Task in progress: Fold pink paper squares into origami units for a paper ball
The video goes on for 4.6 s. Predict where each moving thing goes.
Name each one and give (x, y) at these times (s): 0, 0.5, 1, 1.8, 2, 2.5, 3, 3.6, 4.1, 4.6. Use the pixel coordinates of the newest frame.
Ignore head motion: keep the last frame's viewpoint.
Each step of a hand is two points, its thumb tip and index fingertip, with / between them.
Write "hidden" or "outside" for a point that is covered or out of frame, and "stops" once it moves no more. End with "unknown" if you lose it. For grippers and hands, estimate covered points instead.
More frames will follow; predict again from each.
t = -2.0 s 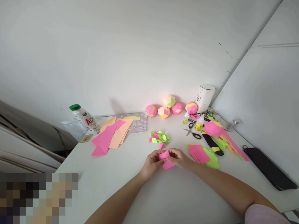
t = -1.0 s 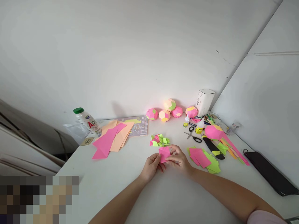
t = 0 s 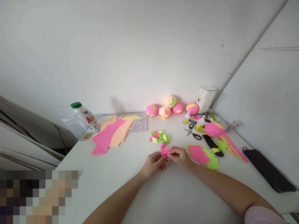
right hand: (168, 155)/(167, 156) (168, 156)/(167, 157) (168, 155)/(168, 150) (168, 154)/(167, 157) (168, 154)/(167, 155) (168, 154)/(171, 152) (169, 154)/(170, 154) stops

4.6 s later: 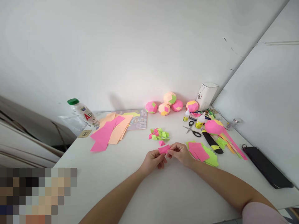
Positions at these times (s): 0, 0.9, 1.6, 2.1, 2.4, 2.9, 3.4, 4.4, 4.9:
left hand: (166, 153)/(165, 159) (165, 154)/(165, 158) (166, 156)/(165, 159) (164, 153)/(162, 158) (165, 155)/(163, 158) (165, 153)/(162, 158) (163, 151)/(161, 156) (161, 151)/(163, 148) (163, 152)/(165, 148)
right hand: (169, 151)/(171, 152) (166, 155)/(166, 154) (168, 158)/(168, 158) (170, 152)/(172, 153) (166, 155)/(166, 153) (167, 154)/(167, 155) (168, 152)/(167, 154) (169, 151)/(171, 153) (169, 155)/(168, 146)

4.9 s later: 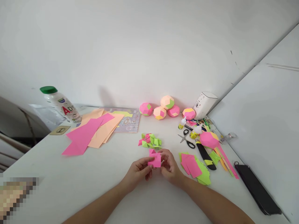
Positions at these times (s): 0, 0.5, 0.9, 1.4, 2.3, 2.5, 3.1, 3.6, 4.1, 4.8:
pink paper square: (155, 160) (155, 168) (155, 171) (153, 167) (154, 168) (154, 168) (154, 169) (156, 169) (156, 170) (157, 172)
left hand: (153, 165)/(155, 158) (154, 167)/(152, 167) (154, 169)/(155, 166) (154, 169)/(158, 160) (155, 167)/(160, 168) (155, 168)/(159, 168) (156, 169)/(158, 164) (155, 167)/(157, 164) (154, 165)/(154, 163) (155, 166)/(153, 169)
right hand: (160, 169)/(160, 159) (157, 168)/(160, 172) (157, 170)/(158, 172) (156, 168)/(156, 170) (157, 165)/(158, 163) (157, 165)/(158, 163) (158, 163)/(159, 165) (156, 165)/(156, 163) (156, 165)/(155, 165) (156, 166)/(155, 167)

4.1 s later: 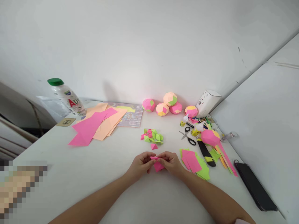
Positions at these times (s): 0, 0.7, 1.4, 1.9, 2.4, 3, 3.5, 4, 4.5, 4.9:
left hand: (156, 159)/(155, 157) (157, 160)/(155, 163) (152, 157)/(150, 160) (154, 158)/(151, 161) (154, 159)/(151, 163) (156, 163)/(152, 166) (157, 164)/(153, 167) (155, 160)/(151, 165) (152, 157)/(150, 162) (152, 157)/(150, 162)
right hand: (158, 159)/(156, 159) (158, 160)/(157, 161) (158, 159)/(157, 160) (158, 160)/(157, 161) (159, 160)/(157, 162) (158, 163)/(156, 167) (159, 164)/(158, 166) (161, 163)/(161, 163) (161, 158)/(159, 157) (161, 157)/(161, 159)

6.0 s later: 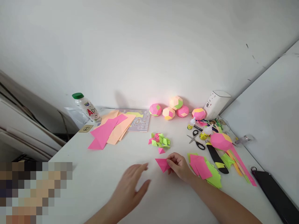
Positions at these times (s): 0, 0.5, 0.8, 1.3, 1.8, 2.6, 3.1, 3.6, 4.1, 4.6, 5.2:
left hand: (143, 181)/(146, 166) (161, 158)/(160, 152) (159, 156)/(159, 151) (159, 157)/(159, 157) (162, 163)/(165, 154) (163, 164)/(165, 157) (164, 164)/(169, 160) (164, 164)/(169, 163) stops
right hand: (167, 160)/(167, 161) (167, 161)/(164, 159) (167, 161)/(163, 160) (165, 165)/(163, 155) (166, 163)/(166, 165) (167, 161)/(169, 163) stops

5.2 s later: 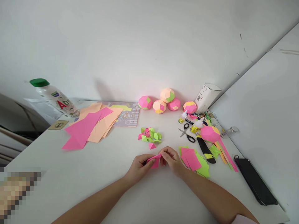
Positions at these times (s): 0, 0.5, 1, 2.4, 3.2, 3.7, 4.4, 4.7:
left hand: (155, 159)/(159, 159) (156, 160)/(156, 163) (155, 159)/(156, 162) (154, 158)/(153, 160) (152, 158)/(148, 163) (150, 154)/(153, 159) (154, 159)/(153, 148) (154, 158)/(154, 151)
right hand: (162, 153)/(160, 156) (159, 157)/(159, 157) (158, 158)/(158, 158) (159, 160)/(161, 161) (162, 154)/(164, 156) (157, 157)/(157, 154) (158, 156)/(159, 159) (159, 154)/(163, 160)

